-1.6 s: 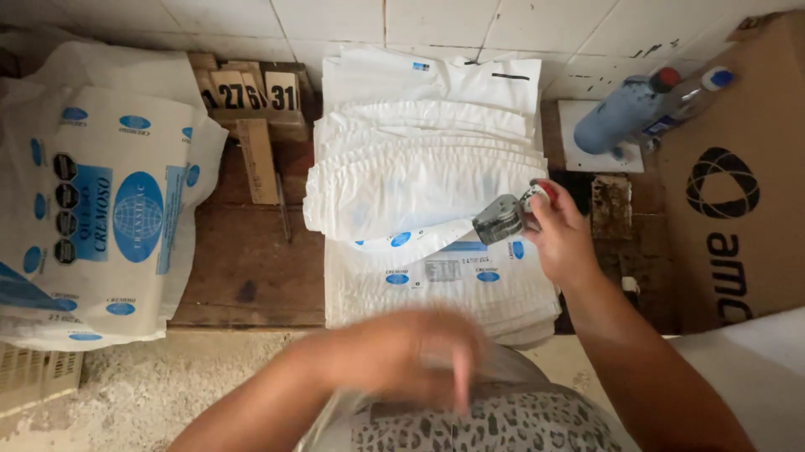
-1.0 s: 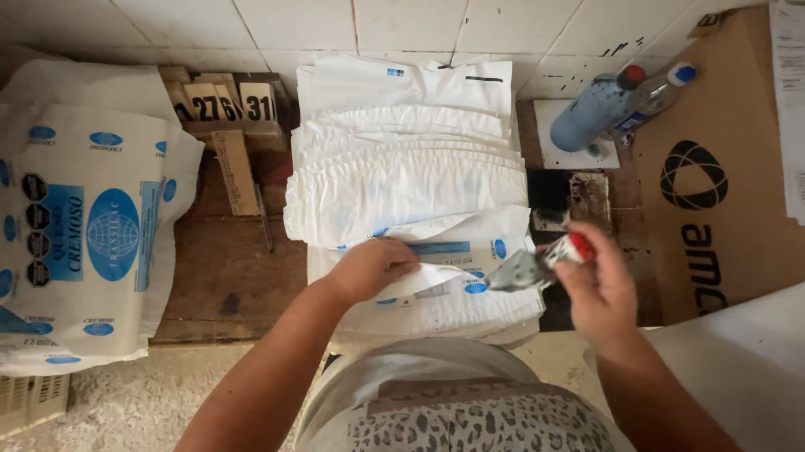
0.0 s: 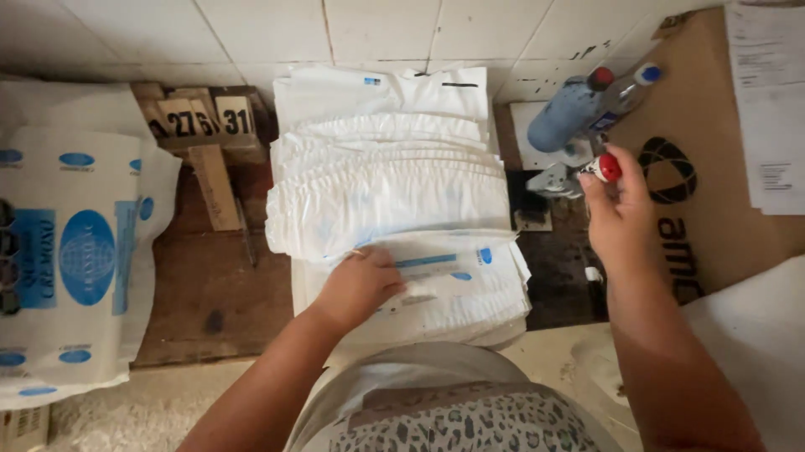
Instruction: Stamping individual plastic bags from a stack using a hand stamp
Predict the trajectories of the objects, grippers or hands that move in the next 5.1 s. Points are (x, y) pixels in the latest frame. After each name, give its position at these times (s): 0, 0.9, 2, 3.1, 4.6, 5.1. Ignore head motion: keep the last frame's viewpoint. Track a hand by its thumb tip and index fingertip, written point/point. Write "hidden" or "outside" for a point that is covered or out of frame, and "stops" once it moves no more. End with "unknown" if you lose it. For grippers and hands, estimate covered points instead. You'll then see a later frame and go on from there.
metal hand stamp with red knob: (572, 176) (565, 169) (452, 269) (462, 230) (565, 207) (572, 260)
white and blue plastic bag: (415, 274) (414, 221) hidden hidden hidden hidden
white and blue plastic bag: hidden (424, 281) (410, 254) hidden hidden hidden
left hand: (401, 291)/(393, 287) (397, 313)/(410, 273) (410, 281)/(415, 263) (417, 324)/(434, 294) (377, 298)/(374, 293) (405, 288)/(398, 291)
right hand: (585, 176)/(604, 150) (581, 160)/(602, 137) (449, 281)/(454, 253) (465, 228)/(471, 199) (596, 210)/(608, 175) (602, 264)/(614, 228)

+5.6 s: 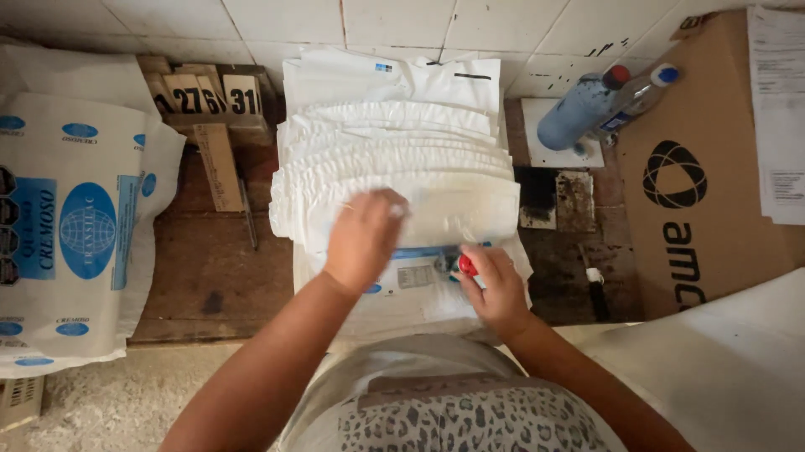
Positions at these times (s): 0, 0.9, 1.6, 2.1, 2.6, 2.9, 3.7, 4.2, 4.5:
metal hand stamp with red knob: (457, 264) (560, 186) (561, 192) (489, 232) (455, 272) (478, 230) (562, 181) (568, 217) (452, 261)
white and blue plastic bag: (413, 282) (416, 203) (411, 196) (419, 203) hidden hidden hidden hidden hidden
white and blue plastic bag: hidden (418, 272) (418, 272) (418, 272) (418, 213) (409, 212) hidden hidden hidden
white and blue plastic bag: hidden hidden hidden hidden (416, 280) (416, 280) (414, 260) (409, 215) (413, 215)
left hand: (402, 214)/(407, 209) (398, 202)/(392, 204) (384, 283)/(402, 233) (378, 288)/(378, 277) (380, 233)/(376, 216) (401, 337)/(425, 306) (329, 329)/(366, 281) (339, 219)/(341, 207) (390, 245)/(392, 235)
right hand: (456, 273)/(464, 246) (560, 188)/(577, 164) (570, 189)/(599, 161) (500, 237)/(514, 202) (453, 283)/(459, 256) (491, 226)/(500, 196) (566, 181)/(581, 157) (602, 217)/(624, 186) (449, 272)/(456, 244)

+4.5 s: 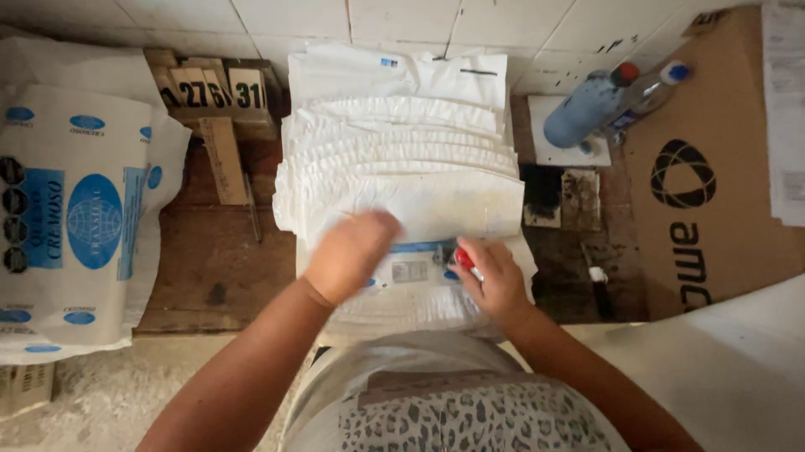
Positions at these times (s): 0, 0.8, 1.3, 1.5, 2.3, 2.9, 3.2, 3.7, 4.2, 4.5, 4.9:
metal hand stamp with red knob: (454, 257) (448, 262) (582, 174) (568, 184) (579, 180) (492, 233) (483, 276) (489, 236) (571, 185) (563, 184) (577, 182)
white and blue plastic bag: (413, 279) (416, 209) hidden hidden hidden hidden hidden hidden hidden hidden hidden
white and blue plastic bag: hidden (417, 274) (417, 274) (420, 259) (415, 209) (430, 213) hidden hidden hidden hidden hidden
white and blue plastic bag: hidden hidden hidden hidden (421, 276) (421, 266) (421, 225) (411, 236) hidden hidden hidden
white and blue plastic bag: hidden hidden hidden hidden hidden hidden (420, 288) (420, 288) (416, 260) (417, 259) (410, 210)
left hand: (392, 241)/(395, 231) (417, 232)/(418, 225) (375, 318)/(388, 285) (386, 290)/(387, 278) (412, 263)/(412, 195) (390, 292)/(390, 277) (388, 237)/(388, 237) (402, 314)/(418, 287) (387, 287)/(386, 283) (393, 279)/(387, 277) (377, 224)/(378, 226)
right hand: (451, 269)/(458, 241) (447, 268)/(452, 245) (594, 175)/(619, 149) (569, 188)/(587, 163) (587, 181)/(621, 152) (502, 240)/(517, 206) (487, 289)/(499, 255) (499, 238)/(511, 206) (572, 188)/(589, 162) (562, 187)/(581, 161) (595, 177)/(621, 154)

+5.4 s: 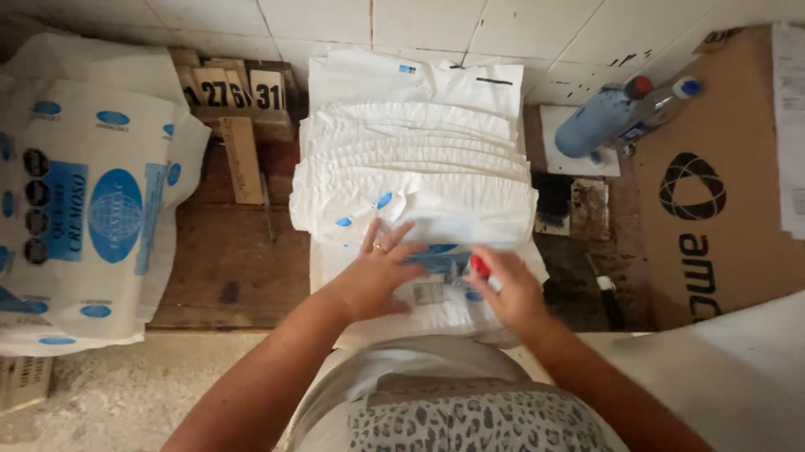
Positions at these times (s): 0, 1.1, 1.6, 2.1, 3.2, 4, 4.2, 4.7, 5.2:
metal hand stamp with red knob: (468, 267) (491, 186) (603, 162) (571, 190) (519, 237) (576, 304) (498, 294) (501, 231) (586, 193)
white and blue plastic bag: (428, 289) (397, 219) (427, 226) (427, 226) hidden hidden hidden hidden hidden
white and blue plastic bag: hidden (431, 280) (431, 280) (430, 282) (430, 230) hidden hidden hidden hidden
white and blue plastic bag: hidden hidden hidden hidden (435, 288) (432, 286) (429, 226) (422, 229) hidden
white and blue plastic bag: hidden hidden hidden hidden hidden hidden (435, 288) (435, 288) (435, 266)
left hand: (404, 313)/(421, 277) (424, 311)/(425, 297) (392, 306)/(396, 299) (394, 310)/(397, 293) (404, 317)/(418, 295) (408, 277)/(408, 283) (403, 234)/(402, 234) (404, 329)/(422, 292) (395, 284)/(394, 285)
right hand: (469, 275)/(472, 249) (522, 171)/(508, 162) (614, 162)/(635, 135) (575, 190)/(591, 167) (531, 239)/(547, 208) (599, 318)/(610, 282) (502, 309)/(512, 280) (509, 232)/(521, 199) (586, 195)/(602, 170)

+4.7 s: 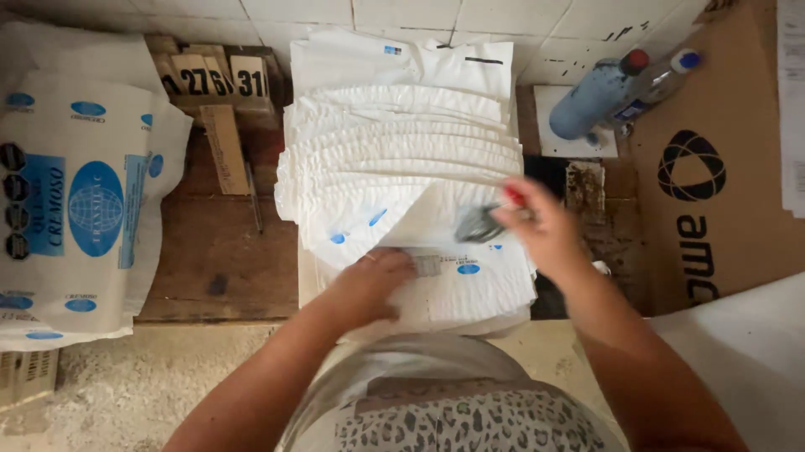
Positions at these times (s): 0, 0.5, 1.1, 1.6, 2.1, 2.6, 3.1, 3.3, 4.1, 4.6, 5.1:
metal hand stamp with red knob: (488, 216) (576, 174) (585, 154) (466, 245) (468, 262) (548, 209) (562, 177) (566, 167) (461, 267) (583, 264) (605, 292)
white and blue plastic bag: (425, 276) (422, 254) (416, 197) hidden hidden hidden hidden hidden hidden hidden hidden
white and blue plastic bag: hidden hidden (420, 269) (421, 265) (419, 201) hidden hidden hidden hidden hidden hidden
white and blue plastic bag: hidden hidden hidden hidden (420, 274) (420, 274) (421, 270) (420, 260) (420, 214) hidden hidden
left hand: (392, 318)/(410, 280) (383, 273)/(382, 274) (394, 243)/(377, 189) (382, 298)/(395, 276) (384, 215)/(378, 209) (373, 333)/(388, 292) (380, 296)/(386, 297) (384, 282)/(380, 283) (370, 321)/(391, 289) (349, 347)/(394, 292) (375, 299)/(355, 290)
right hand: (496, 217)/(508, 182) (576, 177)/(593, 149) (595, 152)/(619, 127) (467, 252)/(472, 223) (470, 276)/(477, 249) (564, 210)/(585, 180) (562, 179)/(578, 155) (567, 166)/(584, 142) (461, 276)/(463, 250) (605, 276)/(631, 240) (636, 303)/(666, 269)

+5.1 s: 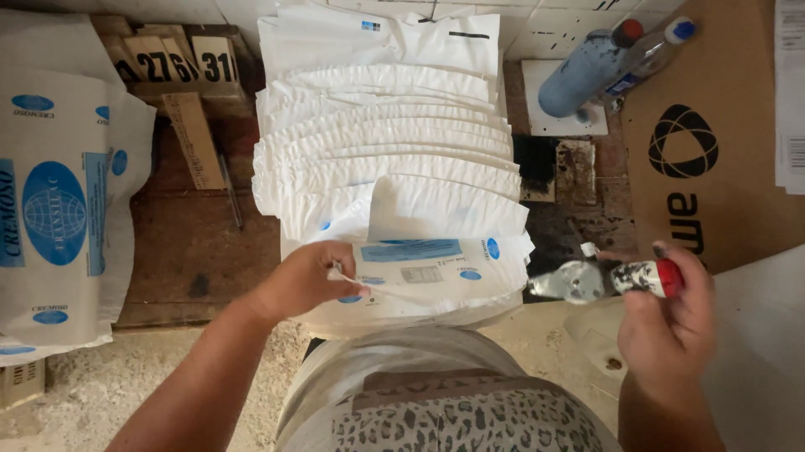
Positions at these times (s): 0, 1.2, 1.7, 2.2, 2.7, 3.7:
metal hand stamp with red knob: (601, 280) (546, 166) (556, 153) (554, 158) (556, 160) (495, 219)
white and blue plastic bag: (415, 276) (409, 209) hidden hidden hidden hidden
white and blue plastic bag: hidden (421, 266) (412, 196) (415, 180) (415, 180) (399, 189)
left hand: (367, 294)/(345, 286) (377, 292)/(378, 282) (365, 225)/(360, 221) (395, 239)/(367, 184) (367, 245)/(372, 192) (360, 320)/(367, 295)
right hand: (633, 290)/(664, 255) (552, 169)/(575, 136) (553, 157)/(572, 132) (551, 164)/(570, 142) (552, 163)/(569, 141) (512, 220)/(528, 188)

